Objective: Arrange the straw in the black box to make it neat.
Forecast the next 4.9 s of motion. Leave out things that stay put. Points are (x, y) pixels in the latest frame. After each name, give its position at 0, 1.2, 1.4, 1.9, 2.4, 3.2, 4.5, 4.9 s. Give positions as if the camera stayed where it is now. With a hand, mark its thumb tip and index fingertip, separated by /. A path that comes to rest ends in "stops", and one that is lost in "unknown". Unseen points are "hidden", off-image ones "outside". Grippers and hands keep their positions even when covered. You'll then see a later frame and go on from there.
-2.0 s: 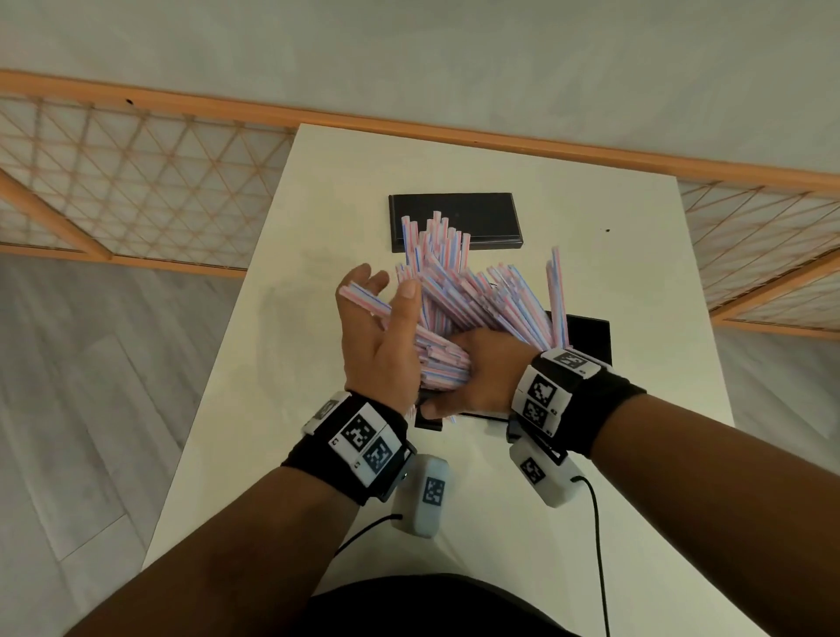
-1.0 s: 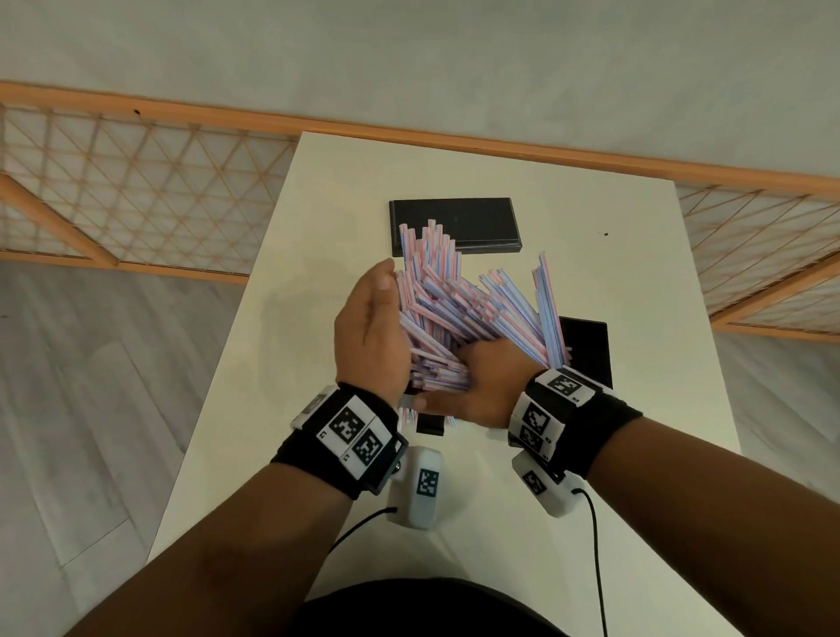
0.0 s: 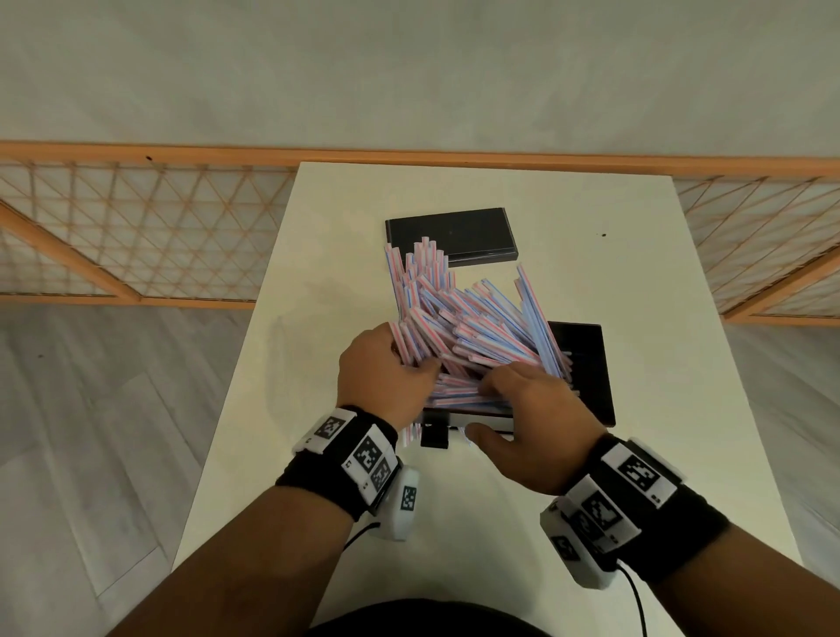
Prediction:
bunch of pink and blue striped straws: (465, 330) (481, 347) (490, 388) (490, 388) (455, 335) (457, 337) (452, 337) (466, 337)
left hand: (433, 356)/(418, 358) (476, 270)/(458, 282) (522, 243)/(510, 251) (551, 166)/(538, 214) (391, 282)/(388, 320) (398, 322)/(398, 316) (337, 225)/(345, 242) (400, 282)/(382, 290)
right hand: (464, 430)/(478, 398) (429, 358)/(449, 307) (442, 288)/(431, 282) (462, 302)/(469, 340) (462, 405)/(506, 369) (478, 400)/(513, 390) (462, 383)/(495, 371) (479, 406)/(513, 421)

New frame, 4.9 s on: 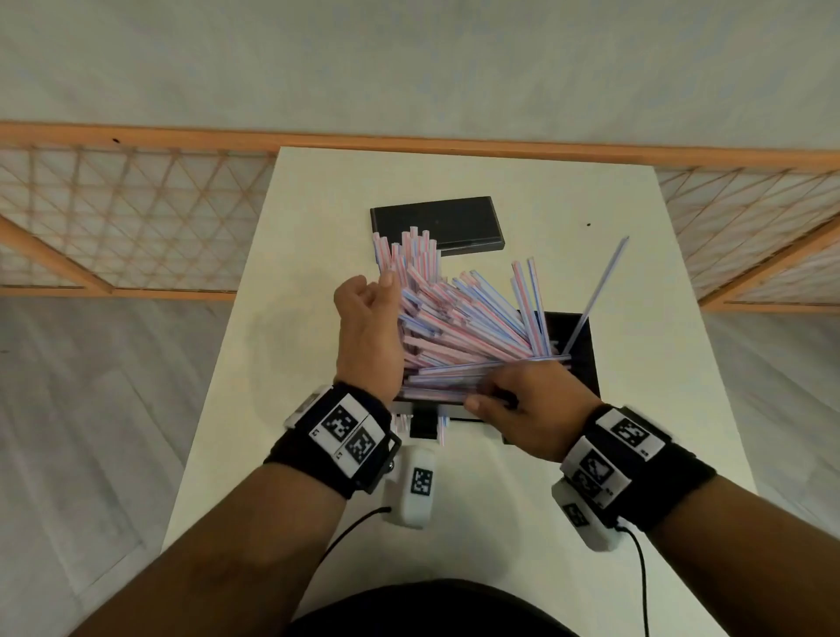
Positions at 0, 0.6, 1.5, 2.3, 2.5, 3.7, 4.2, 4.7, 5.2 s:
bunch of pink and blue striped straws: (457, 328) (458, 327) (461, 330) (458, 331) (442, 329) (448, 325) (439, 323) stops
left hand: (389, 272)/(369, 281) (398, 298)/(376, 281) (399, 295)/(382, 282) (407, 291)/(386, 282) (380, 286)/(375, 287) (374, 284)/(363, 282) (371, 294)/(363, 290) (358, 280)/(354, 293) (377, 290)/(370, 288)
right hand: (469, 397)/(502, 411) (465, 417)/(484, 396) (536, 322)/(554, 319) (505, 323)/(493, 313) (469, 368)/(462, 347) (446, 402)/(462, 368) (430, 411)/(434, 375) (417, 417)/(435, 367) (406, 432)/(409, 364)

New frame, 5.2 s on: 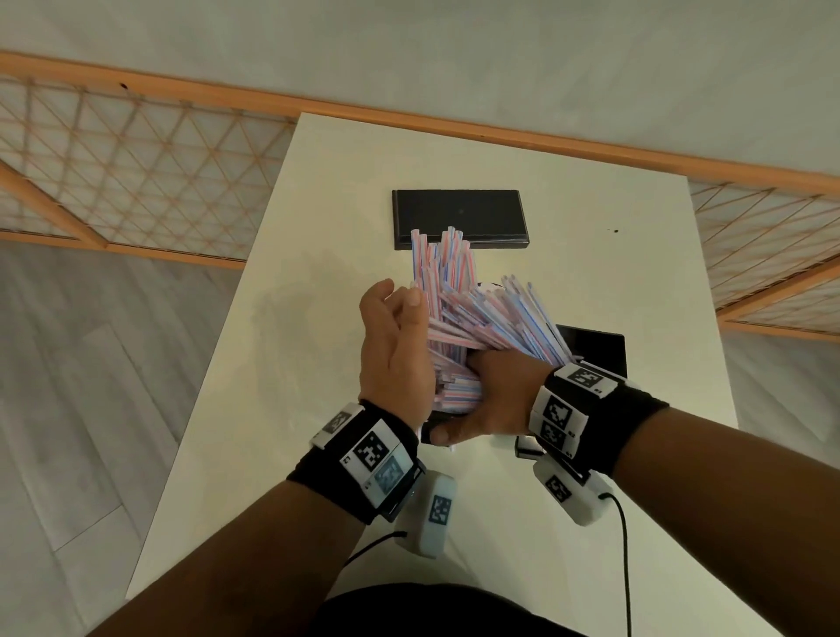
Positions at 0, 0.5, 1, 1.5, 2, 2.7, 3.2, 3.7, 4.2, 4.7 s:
bunch of pink and blue striped straws: (472, 326) (479, 333) (484, 337) (486, 334) (487, 331) (492, 330) (485, 331) (485, 332) stops
left hand: (413, 286)/(397, 280) (421, 295)/(391, 277) (437, 312)/(414, 294) (448, 314)/(416, 294) (448, 312)/(421, 299) (473, 322)/(416, 298) (427, 353)/(413, 321) (417, 337)/(419, 341) (415, 223)/(405, 237) (399, 247)/(387, 244)
right hand: (424, 436)/(428, 363) (465, 428)/(483, 380) (473, 446)/(481, 395) (458, 450)/(480, 414) (463, 454)/(470, 405) (442, 444)/(466, 404) (454, 452)/(473, 406) (453, 444)/(473, 388) (478, 419)/(489, 386) (486, 389)/(518, 385)

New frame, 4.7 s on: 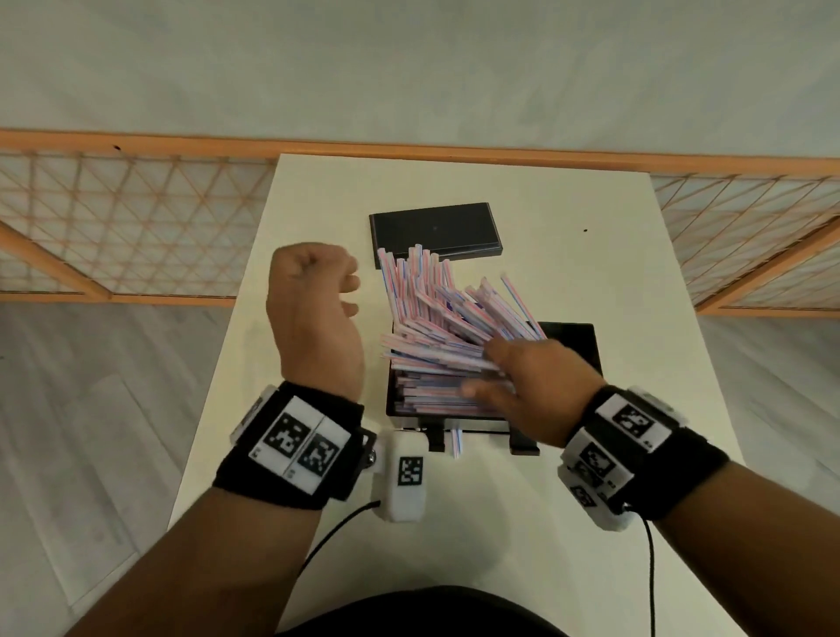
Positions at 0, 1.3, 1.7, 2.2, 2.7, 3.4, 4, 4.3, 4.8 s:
bunch of pink and blue striped straws: (449, 336) (453, 325) (455, 324) (453, 328) (456, 329) (459, 324) (458, 322) (467, 327) (468, 330)
left hand: (351, 258)/(344, 257) (414, 310)/(379, 292) (399, 312)/(371, 290) (383, 308)/(363, 285) (414, 310)/(369, 290) (428, 311)/(365, 279) (422, 302)/(362, 273) (427, 302)/(378, 285) (434, 306)/(377, 296)
right hand: (459, 384)/(490, 378) (416, 437)/(435, 368) (414, 437)/(428, 364) (426, 447)/(437, 393) (434, 459)/(437, 391) (408, 443)/(429, 399) (411, 451)/(440, 414) (424, 452)/(443, 400) (420, 445)/(445, 392)

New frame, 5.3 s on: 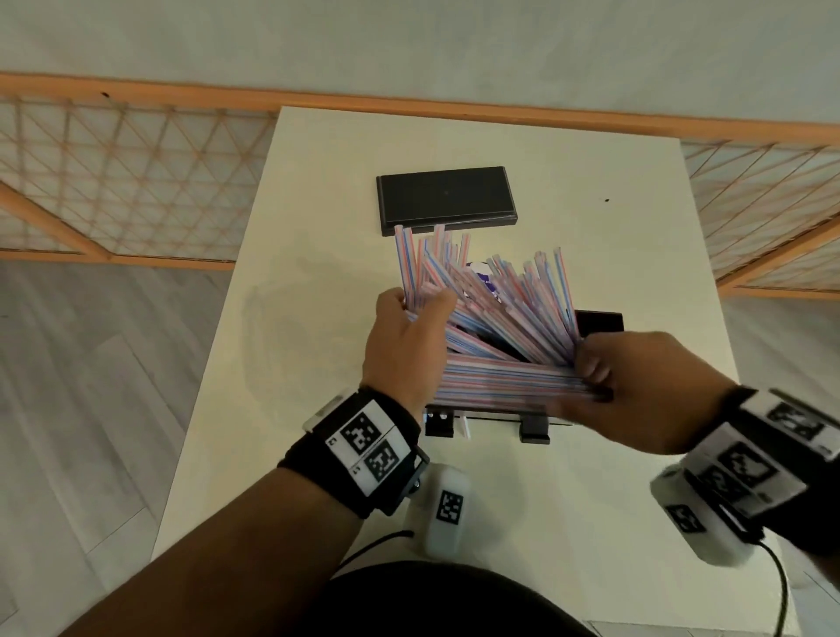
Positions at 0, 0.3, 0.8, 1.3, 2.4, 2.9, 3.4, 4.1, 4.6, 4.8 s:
bunch of pink and blue striped straws: (488, 331) (497, 331) (468, 327) (457, 332) (472, 336) (457, 339) (460, 340) (479, 346) (463, 342) (466, 342)
left hand: (443, 289)/(427, 300) (468, 280)/(414, 282) (453, 289)/(425, 274) (383, 258)/(372, 230) (449, 289)/(386, 255) (383, 272)/(403, 295) (412, 300)/(404, 295) (443, 132)/(446, 141) (397, 245)/(374, 199) (420, 269)/(392, 256)
right hand: (548, 409)/(581, 386) (519, 379)/(567, 348) (484, 373)/(509, 329) (466, 368)/(483, 325) (473, 400)/(522, 340) (453, 386)/(510, 347) (446, 409)/(494, 333) (471, 361)/(500, 265) (497, 347)/(513, 347) (487, 421)/(512, 320)

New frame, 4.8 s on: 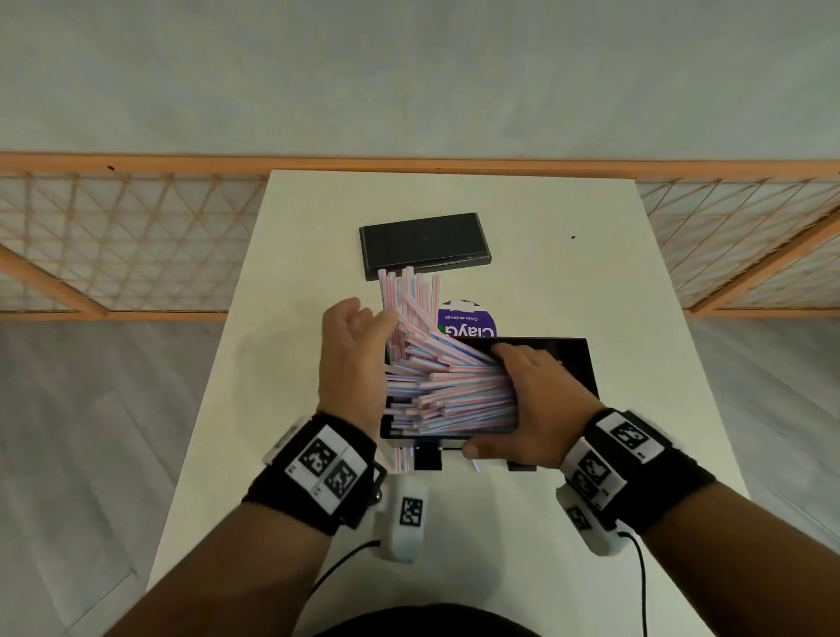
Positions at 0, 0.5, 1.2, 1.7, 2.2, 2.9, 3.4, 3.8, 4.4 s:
bunch of pink and blue striped straws: (441, 374) (437, 372) (423, 368) (428, 372) (425, 362) (432, 370) (464, 387) (455, 384) (433, 372)
left hand: (392, 310)/(369, 299) (463, 303)/(441, 310) (362, 281)/(376, 282) (395, 301)/(377, 283) (440, 312)/(435, 311) (354, 284)/(358, 287) (360, 288)/(364, 308) (374, 304)/(378, 308) (333, 257)/(338, 275)
right hand: (464, 449)/(486, 352) (426, 446)/(452, 360) (431, 420)/(460, 366) (451, 413)/(493, 359) (388, 400)/(415, 326) (401, 402)/(430, 332) (531, 336)/(567, 318) (518, 337)/(512, 338) (424, 415)/(453, 341)

